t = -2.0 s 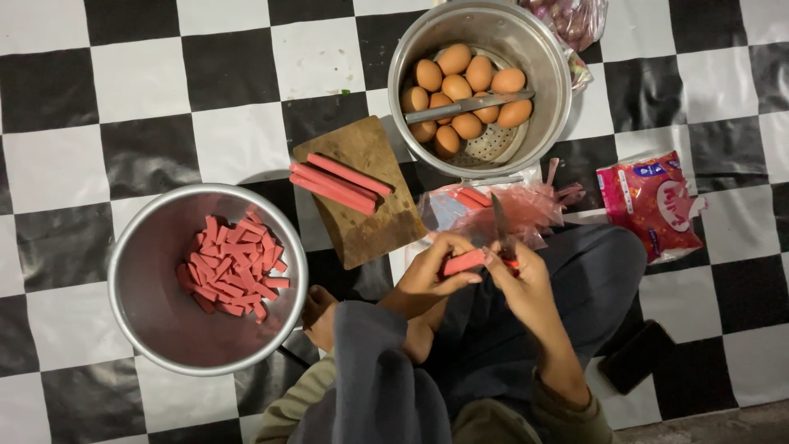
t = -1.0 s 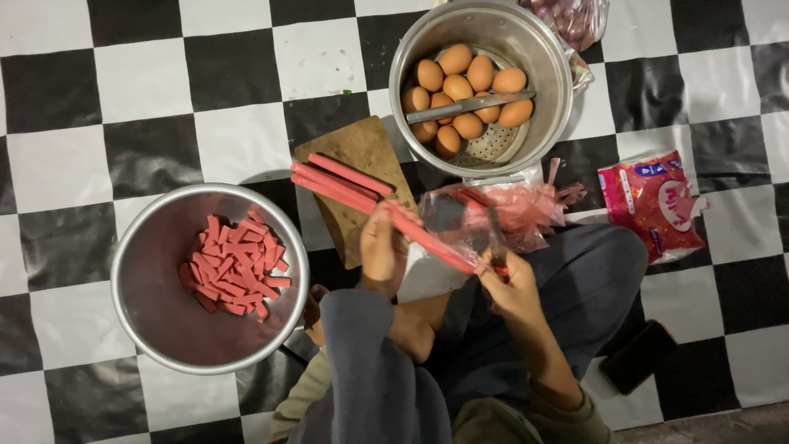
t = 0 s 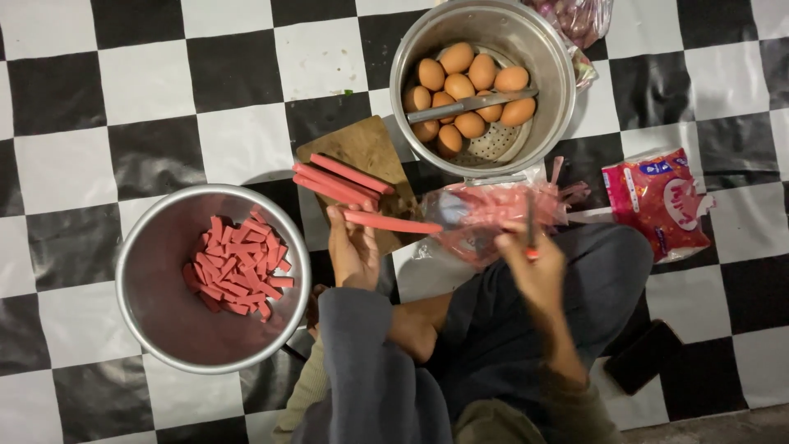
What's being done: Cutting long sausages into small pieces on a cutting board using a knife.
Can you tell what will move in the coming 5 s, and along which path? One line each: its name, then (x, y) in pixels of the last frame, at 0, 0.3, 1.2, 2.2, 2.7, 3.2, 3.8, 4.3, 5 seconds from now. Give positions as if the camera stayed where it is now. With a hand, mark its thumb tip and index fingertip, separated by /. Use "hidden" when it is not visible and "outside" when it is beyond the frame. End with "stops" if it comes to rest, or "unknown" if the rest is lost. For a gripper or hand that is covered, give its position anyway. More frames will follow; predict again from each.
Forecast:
red-handled knife: (531, 234) (462, 246) (511, 248) (537, 257) (536, 257) (543, 259) (512, 276) (518, 273) (513, 277)
long pink sausage: (392, 223) (404, 231) (338, 188) (333, 192) stops
long pink sausage: hidden hidden hidden hidden (477, 222) (480, 218) (452, 239) (444, 241) (440, 251)
left hand: (330, 211)/(345, 208) (340, 209)/(354, 208) (368, 168)/(382, 183) (466, 209)/(468, 207) (449, 200)/(450, 206) (496, 229)/(494, 212) (482, 259)/(485, 238) (491, 258)/(487, 236) (488, 266)/(484, 246)
right hand: (501, 242)/(506, 229) (439, 252)/(443, 257) (501, 254)/(510, 233) (529, 253)/(532, 239) (529, 255)/(532, 240) (535, 255)/(552, 230) (520, 293)/(514, 261) (528, 291)/(523, 257) (527, 296)/(514, 261)

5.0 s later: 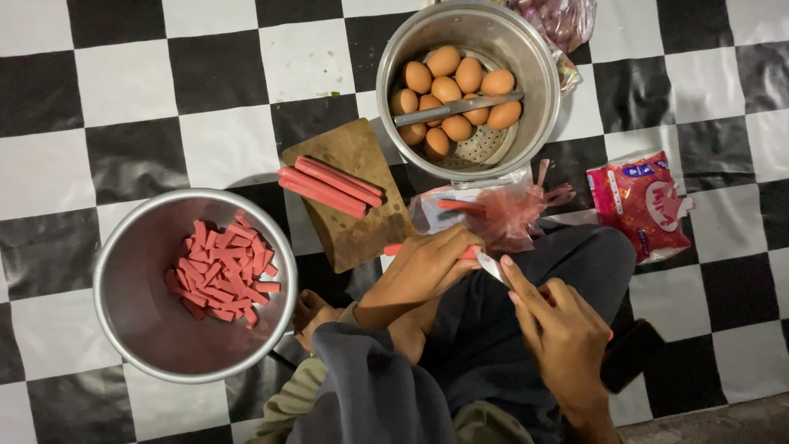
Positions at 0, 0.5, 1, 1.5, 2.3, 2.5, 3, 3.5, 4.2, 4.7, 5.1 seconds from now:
red-handled knife: (504, 276) (502, 274) (533, 279) (518, 273) (517, 245) (523, 245) (528, 243) (530, 245) (524, 250) (500, 260) (524, 253)
long pink sausage: (432, 252) (433, 256) (450, 259) (470, 266) (484, 272) (486, 272) (493, 270) (499, 274) (489, 267) (472, 266) (492, 260)
clear pink sausage wrapper: hidden hidden hidden hidden hidden hidden hidden hidden hidden (454, 252) (473, 266)
left hand: (480, 266)/(475, 246) (479, 273)/(473, 253) (491, 290)/(485, 268) (496, 287)/(487, 264) (473, 259)/(469, 255) (476, 257)/(472, 255) (484, 266)/(478, 263) (493, 269)/(501, 254) (477, 253)/(482, 254) (456, 232)/(460, 233) (477, 254)/(478, 255)
right hand: (518, 295)/(506, 261) (514, 287)/(504, 256) (503, 282)/(507, 265) (494, 273)/(491, 275) (493, 258)/(495, 272) (497, 254)/(499, 268) (505, 250)/(500, 264) (506, 254)/(502, 265) (480, 278)/(500, 247) (463, 268)/(479, 285) (489, 255)/(492, 272)

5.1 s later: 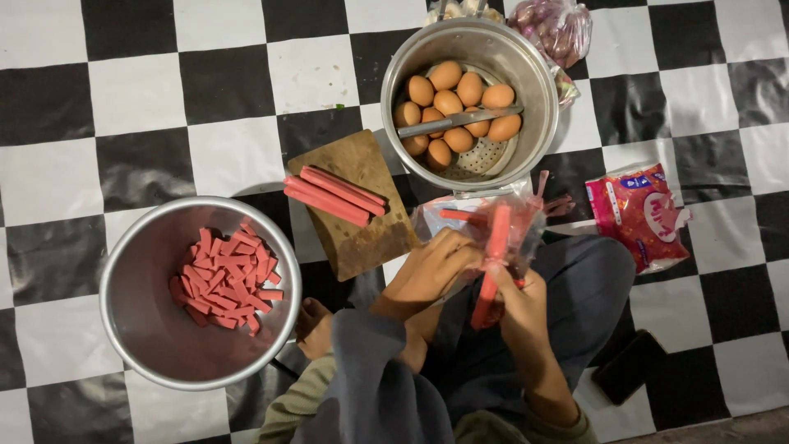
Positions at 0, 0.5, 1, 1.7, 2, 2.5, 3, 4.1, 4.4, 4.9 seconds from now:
red-handled knife: (523, 259) (546, 249) (545, 245) (649, 232) (590, 236) (541, 236) (534, 235) (522, 245) (520, 248) (502, 250)
long pink sausage: (492, 266) (502, 266) (507, 262) (597, 222) (544, 237) (446, 230) (367, 200) (351, 166) stops
long pink sausage: (466, 216) (466, 216) (466, 216) (466, 216) (466, 216) (466, 216) (466, 216) (466, 216) (472, 234) (463, 246)
clear pink sausage wrapper: (473, 271) (491, 290) (494, 292) (483, 264) (459, 259) hidden hidden hidden hidden hidden
left hand: (476, 260)/(478, 261) (490, 286)/(484, 283) (489, 293)/(476, 287) (441, 278)/(451, 273) (447, 272)/(445, 260) (433, 245)/(438, 226) (354, 203)/(366, 190) (447, 213)/(449, 209) (468, 237)/(454, 227) (462, 247)/(471, 231)
right hand: (489, 262)/(492, 278) (515, 250)/(515, 264) (507, 259)/(509, 252) (612, 222)/(607, 208) (551, 240)/(552, 228) (519, 241)/(511, 228) (520, 242)/(507, 242) (488, 258)/(496, 250) (496, 255)/(499, 248) (509, 274)/(508, 250)

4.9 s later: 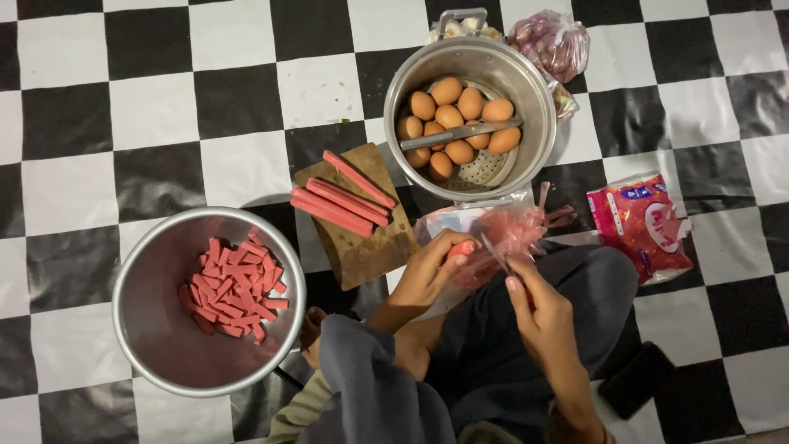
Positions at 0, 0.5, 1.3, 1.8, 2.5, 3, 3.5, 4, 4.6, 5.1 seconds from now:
red-handled knife: (503, 263) (497, 280) (497, 273) (535, 269) (527, 276) (517, 274) (543, 266) (608, 260) (519, 272) (476, 274)
long pink sausage: (460, 250) (434, 262) (430, 268) (454, 294) (461, 272) (474, 276) (476, 258) (420, 239) (416, 238) (456, 268)
clear pink sausage wrapper: hidden hidden hidden hidden hidden hidden (495, 262) (530, 256) (486, 258) (465, 268)
left hand: (464, 259)/(472, 244) (468, 265)/(471, 248) (468, 262)/(466, 241) (496, 305)/(501, 288) (485, 287)/(491, 271) (493, 286)/(486, 282) (425, 239)/(432, 246) (356, 218)/(366, 220) (388, 229)/(395, 235) (451, 261)/(451, 263)
right hand: (511, 286)/(509, 263) (507, 297)/(503, 264) (504, 288)/(507, 260) (523, 269)/(527, 238) (494, 281)/(496, 274) (496, 291)/(499, 289) (518, 282)/(521, 279) (583, 265)/(591, 275) (493, 274)/(517, 251) (452, 277)/(465, 266)

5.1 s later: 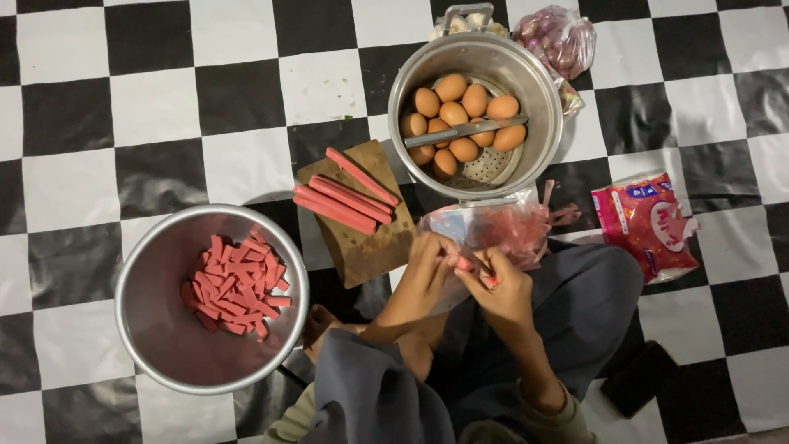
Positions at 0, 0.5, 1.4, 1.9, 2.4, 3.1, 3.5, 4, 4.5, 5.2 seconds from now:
red-handled knife: (481, 269) (492, 270) (723, 273) (492, 262) (441, 282) (409, 257) (407, 253) (402, 254) (403, 257) (386, 268)
long pink sausage: (461, 263) (465, 263) (642, 243) (449, 271) (376, 250) (385, 256) stops
clear pink sausage wrapper: (470, 262) (448, 272) (454, 279) hidden hidden hidden hidden hidden hidden hidden
left hand: (456, 256)/(455, 257) (448, 254)/(452, 258) (421, 286)/(420, 275) (445, 293)/(445, 269) (374, 264)/(367, 246) (356, 282)/(346, 272) stops
right hand: (456, 272)/(470, 260) (458, 271)/(469, 265) (680, 249)/(694, 246) (458, 269)/(466, 258) (437, 296)/(443, 269) (420, 291)/(405, 257) (418, 283)/(404, 257) (415, 282)/(397, 258) (415, 280)/(394, 257) (413, 292)/(382, 272)

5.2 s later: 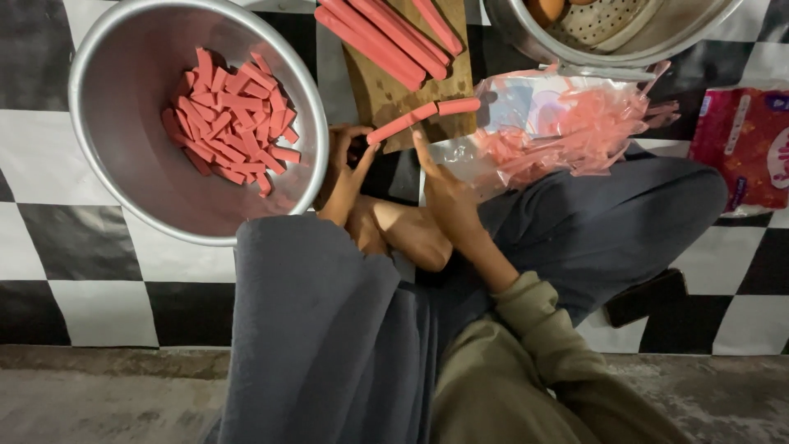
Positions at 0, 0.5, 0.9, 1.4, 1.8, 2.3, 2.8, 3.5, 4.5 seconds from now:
red-handled knife: (417, 133) (411, 137) (412, 129) (429, 147) (409, 149) (408, 152) (405, 150) stops
left hand: (378, 143)/(368, 129) (379, 146)/(369, 132) (376, 140)/(367, 130) (372, 124)/(377, 123) (378, 123)/(355, 115) (394, 129)/(359, 120) (390, 127)/(361, 119) (384, 135)/(364, 125) (390, 119)/(366, 114)
right hand: (443, 171)/(412, 140) (435, 175)/(408, 140) (428, 171)/(412, 133) (430, 160)/(435, 151) (418, 171)/(420, 156) (411, 169)/(416, 165) (413, 170)/(414, 175) (409, 167)/(409, 171) (398, 175)/(405, 180)

